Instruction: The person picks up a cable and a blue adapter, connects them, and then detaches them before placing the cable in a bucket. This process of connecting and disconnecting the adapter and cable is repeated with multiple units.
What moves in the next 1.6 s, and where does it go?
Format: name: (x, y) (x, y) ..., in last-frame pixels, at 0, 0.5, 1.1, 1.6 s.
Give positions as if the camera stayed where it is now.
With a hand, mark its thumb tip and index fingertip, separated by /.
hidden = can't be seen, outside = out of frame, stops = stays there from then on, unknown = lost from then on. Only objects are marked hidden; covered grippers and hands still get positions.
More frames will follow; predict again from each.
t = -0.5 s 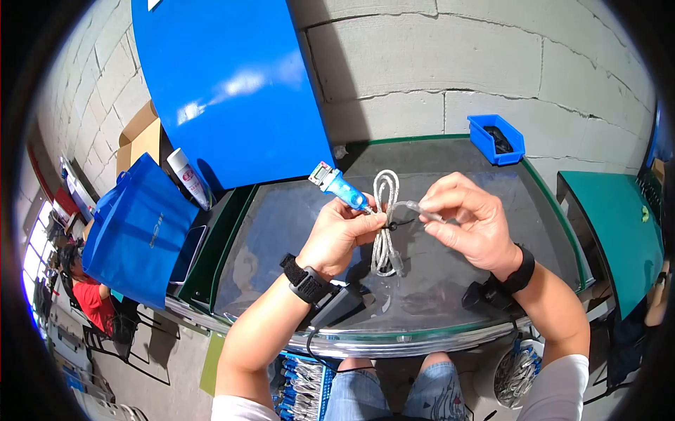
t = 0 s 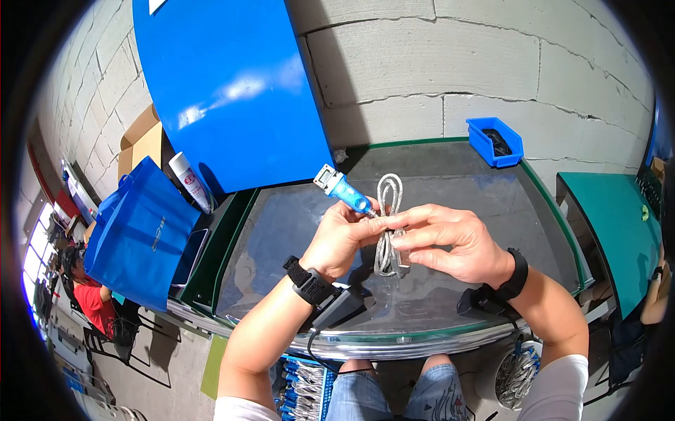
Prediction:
left hand: (384, 219)/(380, 206) (390, 221)/(384, 208) (394, 227)/(386, 209) (395, 228)/(387, 209)
right hand: (416, 255)/(397, 244) (409, 275)/(397, 230) (405, 277)/(402, 256) (405, 276)/(405, 234)

